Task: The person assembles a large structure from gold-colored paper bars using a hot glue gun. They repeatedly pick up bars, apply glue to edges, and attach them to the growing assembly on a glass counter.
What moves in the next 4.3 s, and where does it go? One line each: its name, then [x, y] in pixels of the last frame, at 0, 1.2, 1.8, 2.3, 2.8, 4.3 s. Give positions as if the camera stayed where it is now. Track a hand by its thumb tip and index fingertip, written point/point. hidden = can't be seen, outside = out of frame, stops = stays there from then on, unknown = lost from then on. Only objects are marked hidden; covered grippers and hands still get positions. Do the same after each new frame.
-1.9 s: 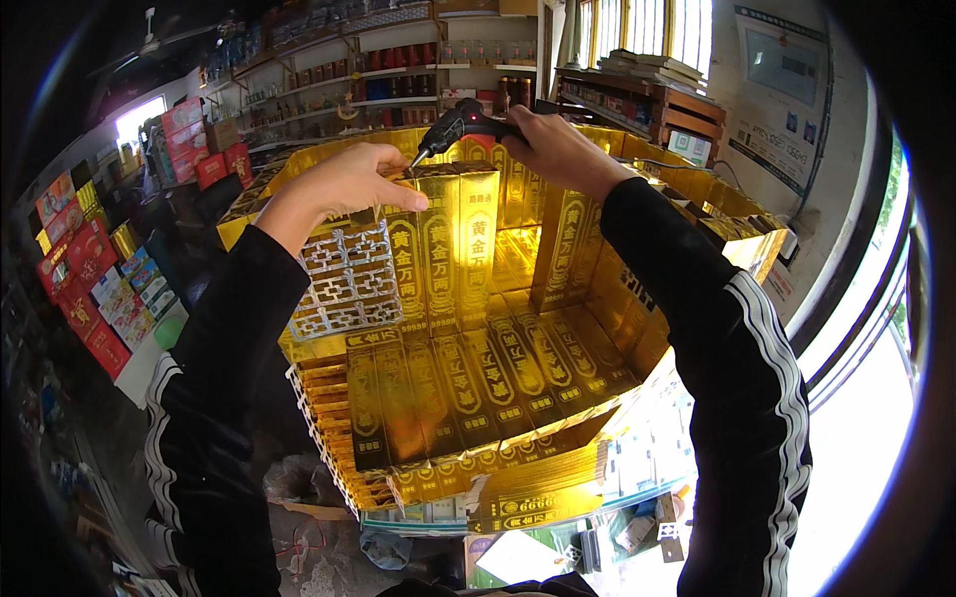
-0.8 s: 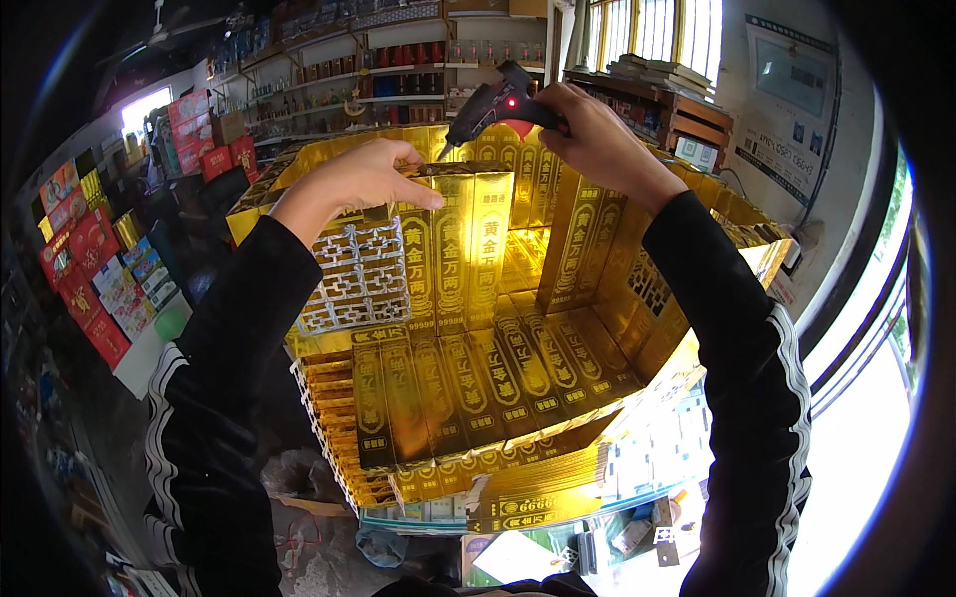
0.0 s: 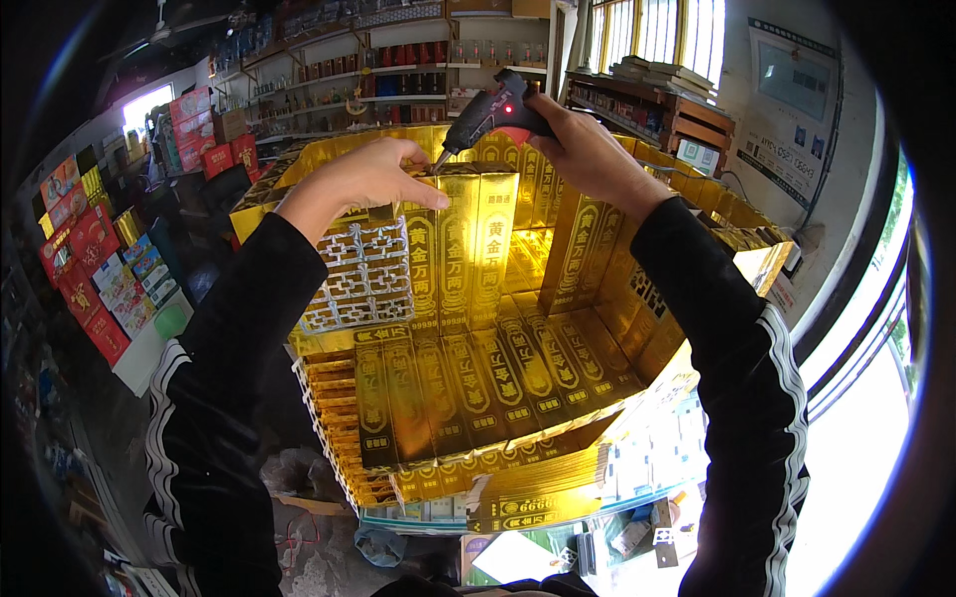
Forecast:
black hot glue gun: [497, 110] [468, 126] [476, 119] [492, 161] [485, 150] [490, 218]
left hand: [444, 204]/[418, 163] [417, 202]/[405, 147] [388, 149]/[389, 123] [390, 149]/[393, 125] stops
right hand: [535, 137]/[527, 104] [531, 136]/[513, 109] [530, 137]/[521, 112] [545, 183]/[539, 157] [516, 182]/[533, 159] [548, 218]/[537, 198]

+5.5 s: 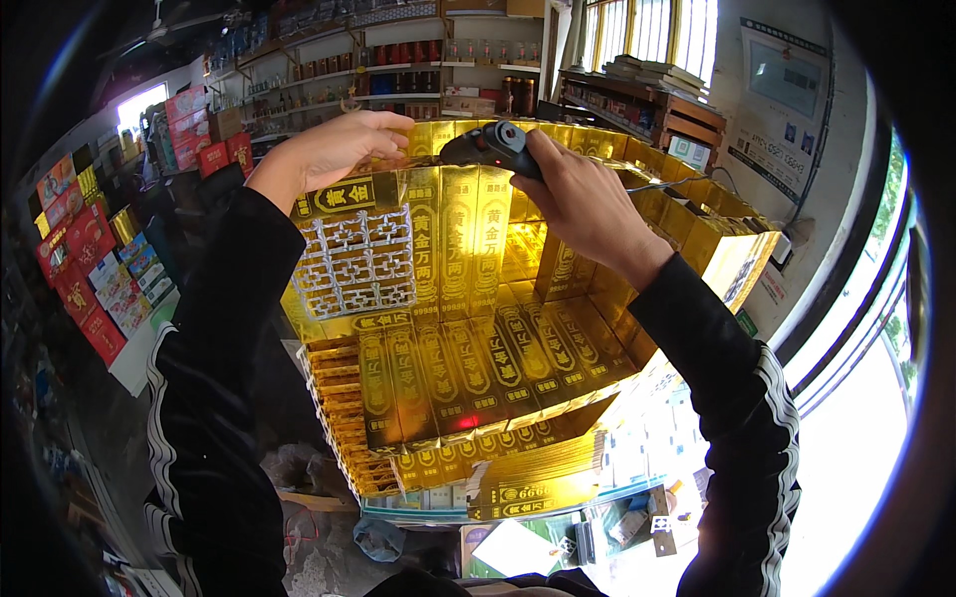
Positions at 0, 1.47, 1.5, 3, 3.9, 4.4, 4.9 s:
black hot glue gun: [493, 146] [891, 282] [888, 290] [724, 430] stops
left hand: [402, 145]/[411, 126] [312, 163]/[323, 121] [310, 172]/[319, 128] [271, 223]/[234, 195] [245, 177]/[263, 178] [231, 187]/[264, 184] [211, 274]/[233, 261]
right hand: [520, 180]/[534, 157] [869, 276]/[872, 265] [864, 286]/[866, 276] [727, 407]/[716, 403] [496, 141]/[480, 156] [508, 142]/[490, 153] [595, 240]/[576, 226]

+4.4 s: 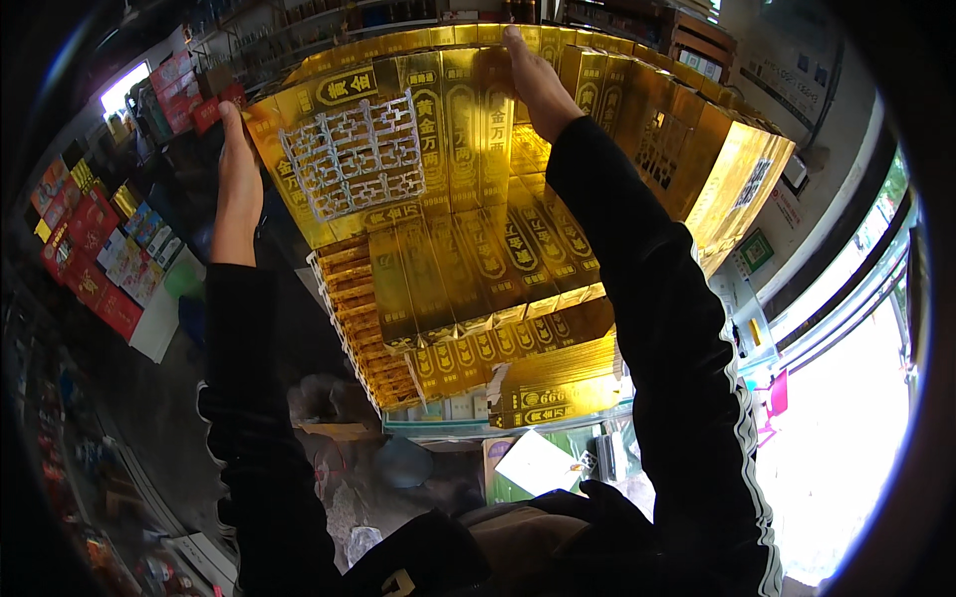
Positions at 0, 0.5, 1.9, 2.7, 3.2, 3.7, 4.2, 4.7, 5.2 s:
stack of flat gold paper cartons: [556, 387] [556, 387] [556, 387] [555, 388] [546, 383] [554, 416] [507, 470] [517, 480] [542, 458]
small gold scrap: [577, 467] [577, 467] [577, 467] [577, 467] [577, 467] [577, 467] [570, 467] [580, 453] [625, 432]
left hand: [229, 106]/[263, 104] [215, 196]/[237, 185] [443, 423]/[435, 401] [488, 404]/[480, 396] [523, 443]/[525, 445] [514, 441]/[498, 422] [461, 449]/[467, 442] [492, 457]/[511, 460] [555, 435]/[566, 431]
right hand: [508, 35]/[491, 50] [604, 120]/[584, 114] [613, 240]/[600, 219] [599, 411]/[601, 401] [545, 374]/[540, 354] [543, 471]/[566, 422] [567, 475]/[565, 464] [583, 447]/[579, 449] [624, 439]/[624, 431]

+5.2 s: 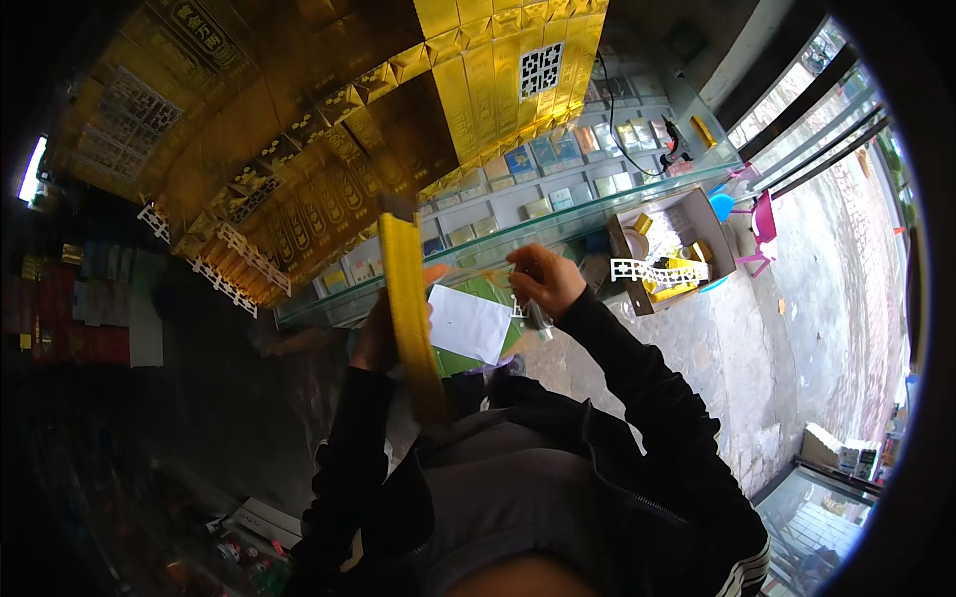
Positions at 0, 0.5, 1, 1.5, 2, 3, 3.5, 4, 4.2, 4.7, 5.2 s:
large gold paper house structure: [329, 104] [329, 104] [329, 104] [329, 104] [329, 104] [329, 104] [329, 104] [329, 104] [329, 104] [329, 104] [254, 76]
stack of flat gold paper cartons: [408, 316] [373, 335] [412, 322] [418, 357] [400, 389] [407, 360] [417, 329] [446, 301] [515, 202] [500, 185] [500, 185]
small gold scrap: [509, 266] [521, 233] hidden hidden hidden hidden hidden hidden hidden hidden hidden
left hand: [403, 286]/[431, 278] [361, 302]/[390, 284] [433, 314]/[424, 287] [386, 262]/[437, 244] [338, 235]/[342, 236] [344, 281]/[367, 283] [426, 322]/[420, 302] [415, 315]/[424, 307] [396, 312]/[397, 306] [254, 323]/[269, 323] [241, 288]/[271, 279]
right hand: [510, 275]/[512, 265] [585, 211]/[559, 203] [457, 254]/[465, 188] [461, 288]/[441, 198] [465, 305]/[421, 237] [435, 291]/[406, 253] [443, 325]/[437, 307] [462, 321]/[459, 307] [523, 221]/[517, 221] [598, 106]/[603, 99] [620, 62]/[622, 49]

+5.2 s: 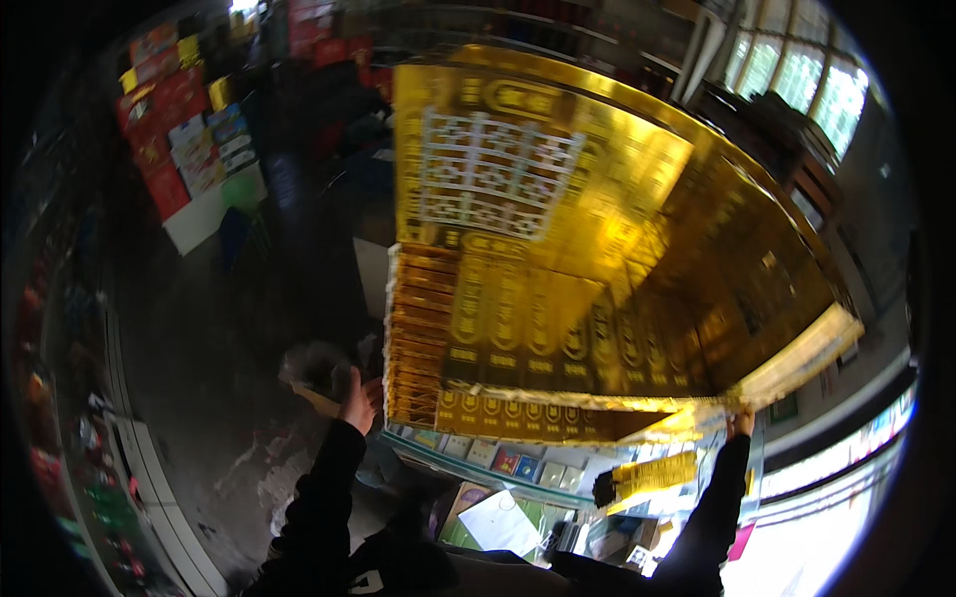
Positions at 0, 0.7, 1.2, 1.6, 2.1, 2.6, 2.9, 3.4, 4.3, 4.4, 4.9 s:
large gold paper house structure: [590, 276] [584, 273] [605, 265] [606, 276] [608, 251] stops
stack of flat gold paper cartons: [647, 479] [647, 479] [647, 479] [647, 479] [641, 499] [607, 488] [579, 463] [559, 453] stops
left hand: [356, 370]/[378, 379] [372, 324]/[407, 331] [362, 308]/[394, 317] [378, 318]/[408, 331] [409, 424]/[424, 428] [568, 485]/[552, 471] [525, 470]/[516, 457] [487, 471]/[484, 460] [612, 390]/[633, 361] [610, 374]/[635, 344] [598, 366]/[626, 335]
right hand: [737, 410]/[745, 399] [734, 415]/[732, 406] [677, 442]/[693, 434] [604, 477]/[627, 457] [642, 492]/[665, 504] [600, 480]/[619, 479] [563, 461]/[591, 456] [533, 452]/[563, 447] [630, 512]/[635, 503] [626, 516]/[633, 506] [619, 520]/[628, 509]

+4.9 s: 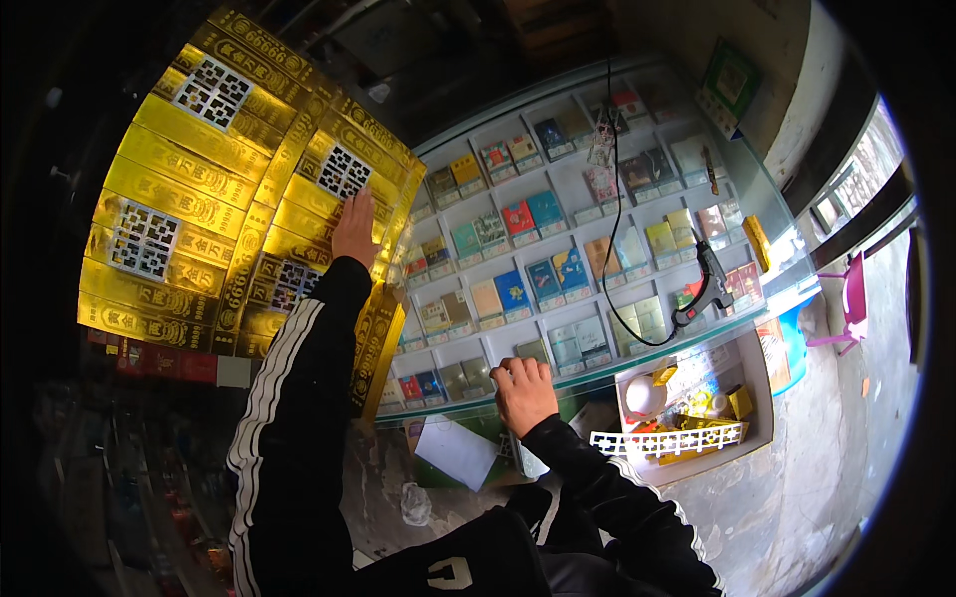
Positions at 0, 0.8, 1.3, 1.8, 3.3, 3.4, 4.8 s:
black hot glue gun: [710, 279] [710, 279] [710, 279] [710, 279] [443, 188] [442, 188] [440, 163]
left hand: [380, 244]/[372, 197] [516, 470]/[503, 428] [577, 556]/[592, 536] [670, 371]/[661, 343] [440, 272]/[432, 263] [441, 272]/[432, 263] [447, 239]/[437, 222]
right hand: [501, 393]/[498, 376] [520, 429]/[523, 414] [599, 534]/[604, 533] [619, 564]/[622, 567] [438, 201]/[434, 213] [438, 202]/[434, 213] [440, 171]/[422, 183]

